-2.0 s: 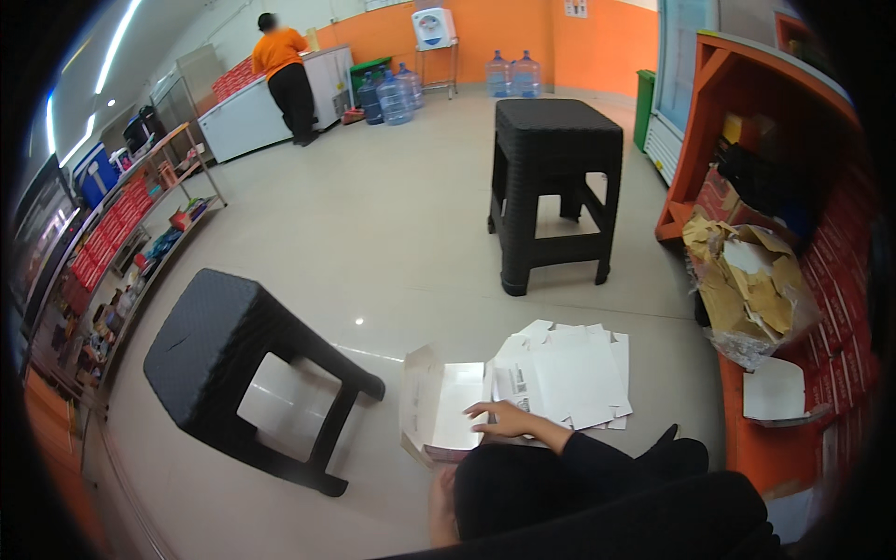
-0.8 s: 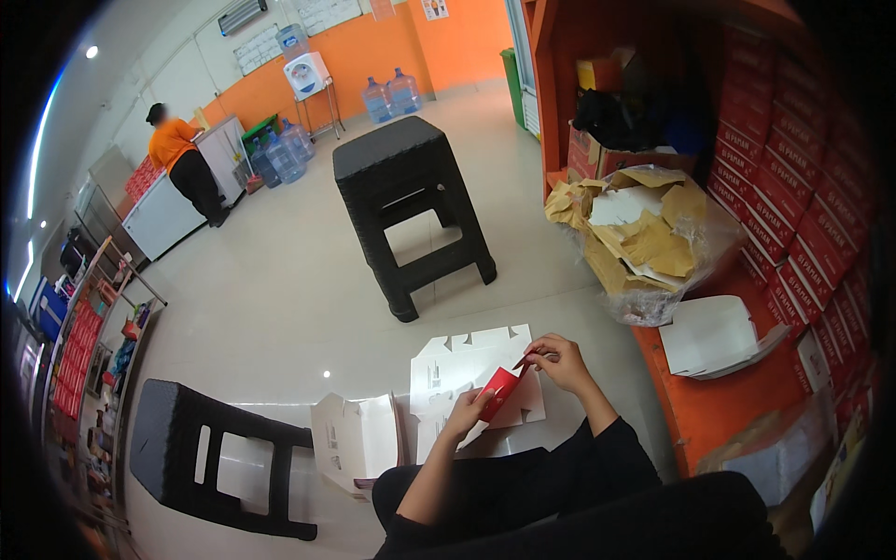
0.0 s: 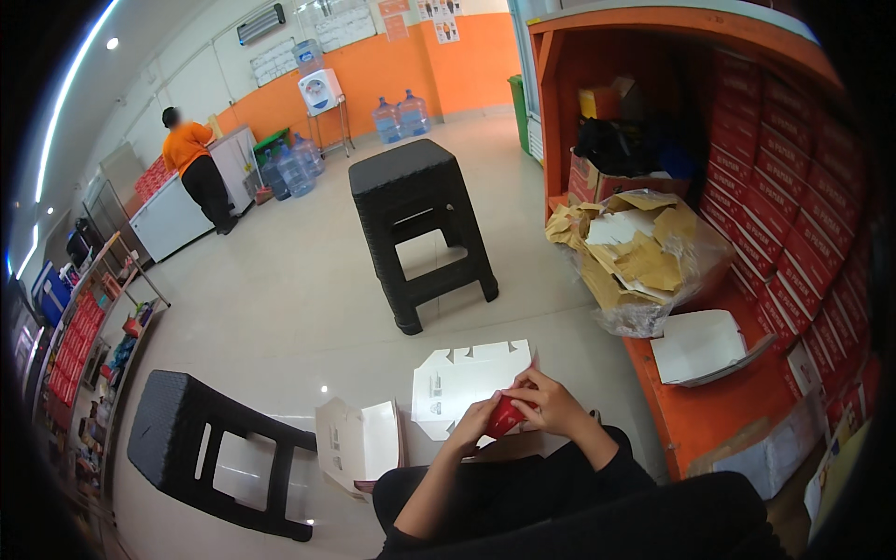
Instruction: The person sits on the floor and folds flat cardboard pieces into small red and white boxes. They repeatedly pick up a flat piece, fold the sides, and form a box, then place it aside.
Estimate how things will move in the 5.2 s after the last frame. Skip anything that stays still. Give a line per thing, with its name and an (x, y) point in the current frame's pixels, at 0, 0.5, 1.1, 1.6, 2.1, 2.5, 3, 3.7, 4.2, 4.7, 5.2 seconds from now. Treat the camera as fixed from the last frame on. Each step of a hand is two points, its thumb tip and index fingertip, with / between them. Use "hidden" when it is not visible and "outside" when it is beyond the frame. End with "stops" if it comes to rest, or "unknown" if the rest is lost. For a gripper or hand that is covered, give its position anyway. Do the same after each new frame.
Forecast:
red and white cardboard box blank: (504, 416) (463, 372) (471, 344) (442, 361) (383, 384) (371, 428) (359, 406) (366, 408) (378, 406) (356, 413) (370, 410)
left hand: (496, 389)/(512, 402) (441, 371)/(462, 358) (421, 393)/(418, 384) (447, 412)/(442, 402) (363, 481)/(358, 468) (359, 446)/(334, 431) (363, 445)/(345, 440) (360, 447)/(366, 436) (394, 463)/(369, 444) (365, 455)/(350, 446) (385, 455)/(365, 454)
right hand: (518, 402)/(513, 395) (500, 435)/(464, 439) (489, 389)/(499, 381) (459, 407)/(466, 394) (360, 413)/(363, 402) (359, 447)/(347, 441) (402, 462)/(402, 454) (411, 454)/(398, 415) (430, 432)/(404, 409) (433, 432)/(428, 404) (423, 464)/(417, 456)

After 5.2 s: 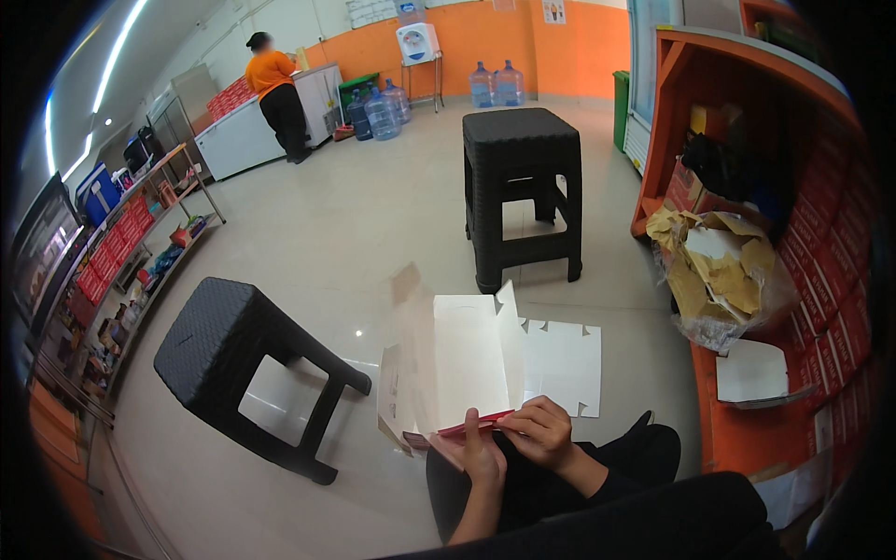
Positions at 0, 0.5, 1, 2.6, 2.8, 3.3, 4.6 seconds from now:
red and white cardboard box blank: (456, 361) (429, 364) (421, 390) (416, 402) (406, 408) stops
left hand: (465, 411)/(440, 408) (423, 403)/(412, 387) (428, 453)/(424, 444) (421, 452)/(414, 453) (422, 452)/(413, 453) (490, 378)/(462, 367) (501, 392)/(492, 386)
right hand: (507, 427)/(507, 417) (454, 387)/(455, 386) (443, 432)/(439, 432) (574, 405)/(593, 378) (574, 404)/(598, 384) (574, 396)/(593, 382) (589, 381)/(600, 375)

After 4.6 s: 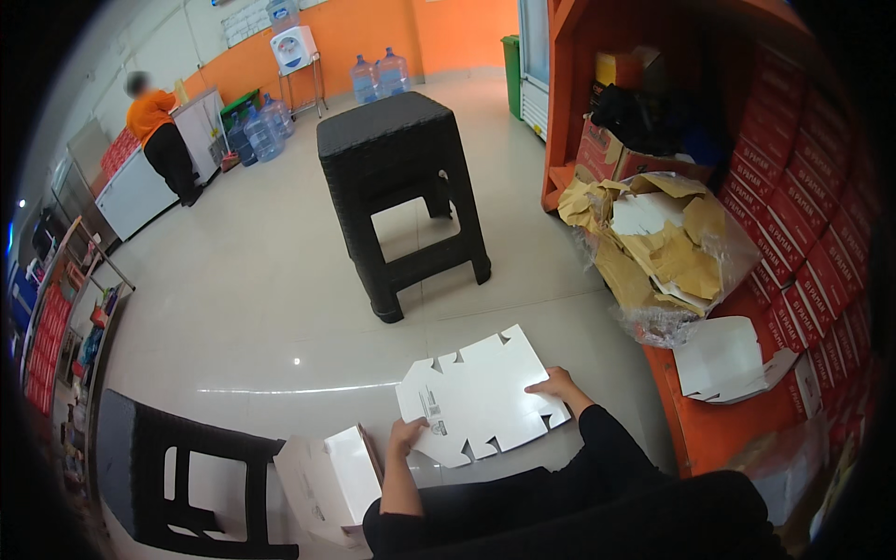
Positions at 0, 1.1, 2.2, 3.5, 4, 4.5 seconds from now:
stack of flat cardboard box blanks: (482, 398) (477, 407) (465, 417) (456, 437) (445, 426) (464, 366)
left hand: (430, 426)/(421, 419) (480, 442)/(467, 443) (477, 439)/(470, 436) (474, 428)/(471, 430) (482, 427)/(482, 415) (445, 422)/(440, 423)
right hand: (526, 390)/(537, 378) (500, 375)/(501, 354) (463, 429)/(460, 394) (465, 483)/(458, 467) (450, 452)/(435, 434) (505, 332)/(508, 322)

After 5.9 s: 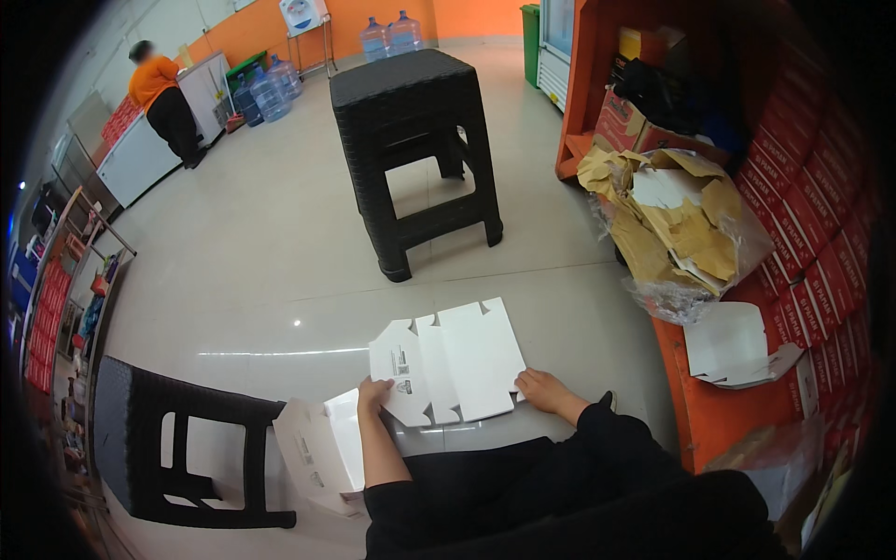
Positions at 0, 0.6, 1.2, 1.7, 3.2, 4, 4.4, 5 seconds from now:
stack of flat cardboard box blanks: (448, 364) (455, 365) (459, 365) (454, 366) (458, 373) (477, 340) stops
red and white cardboard box blank: hidden hidden hidden hidden hidden (469, 367) (490, 385) (490, 363)
left hand: (393, 379)/(383, 377) (398, 384)/(386, 376) (405, 381)/(395, 377) (412, 383)/(399, 376) (415, 387)/(396, 378) (487, 402)/(481, 395) (510, 378)/(511, 378) (491, 385)/(493, 377)
right hand: (526, 394)/(522, 386) (521, 402)/(523, 396) (511, 406)/(501, 391) (500, 401)/(497, 396) (483, 428)/(466, 393) (536, 383)/(537, 376) (562, 345)/(562, 339) (568, 367)/(570, 363)

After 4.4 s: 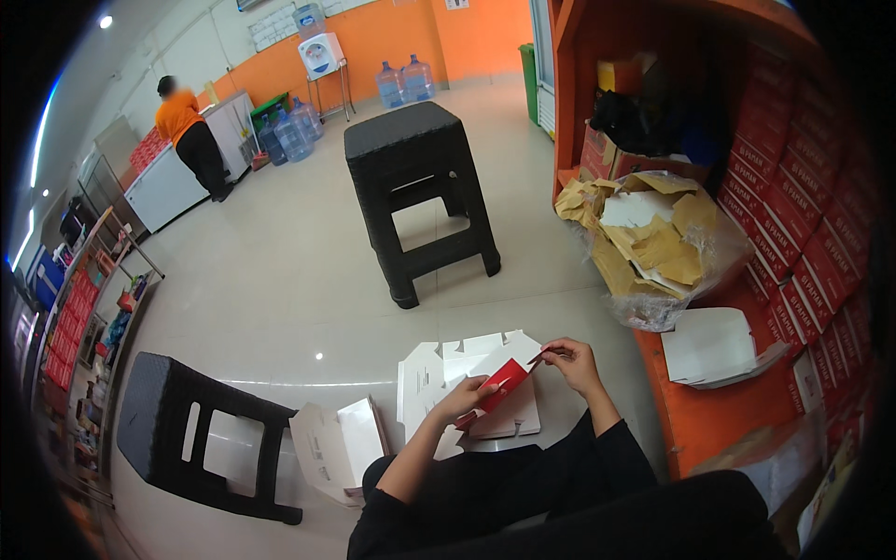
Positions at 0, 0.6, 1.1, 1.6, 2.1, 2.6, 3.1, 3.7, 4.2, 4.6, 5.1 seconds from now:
red and white cardboard box blank: (479, 392) (476, 370) (463, 396) (464, 396) (463, 395) (464, 394) (464, 394) (458, 382) (462, 379) (463, 376) (455, 363)
left hand: (497, 386)/(501, 388) (479, 391)/(480, 383) (490, 449)/(488, 441) (490, 454)/(489, 444) (487, 443)/(488, 438) (489, 445)/(489, 436) (489, 450)/(490, 439) (486, 403)/(484, 402) (521, 399)/(516, 390) (513, 386)/(514, 379) (463, 362)/(467, 364)
right hand: (541, 355)/(542, 349) (543, 372)/(545, 368) (540, 452)/(534, 433) (530, 455)/(527, 431) (522, 450)/(523, 430) (517, 446)/(521, 430) (518, 442)/(520, 430) (530, 406)/(532, 386) (532, 379)/(529, 369) (520, 385)/(520, 363) (539, 373)/(539, 357)

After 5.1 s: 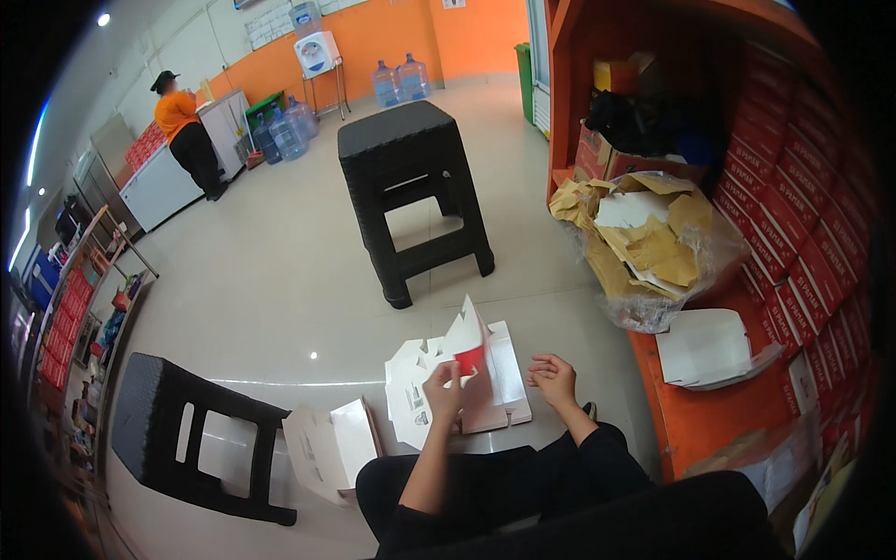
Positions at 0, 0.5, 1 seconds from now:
red and white cardboard box blank: (448, 364) (450, 379) (450, 384)
left hand: (456, 363)/(460, 365) (479, 376)/(477, 373) (501, 415)/(496, 400)
right hand: (532, 374)/(532, 358) (496, 381)/(511, 353) (514, 399)/(511, 395)

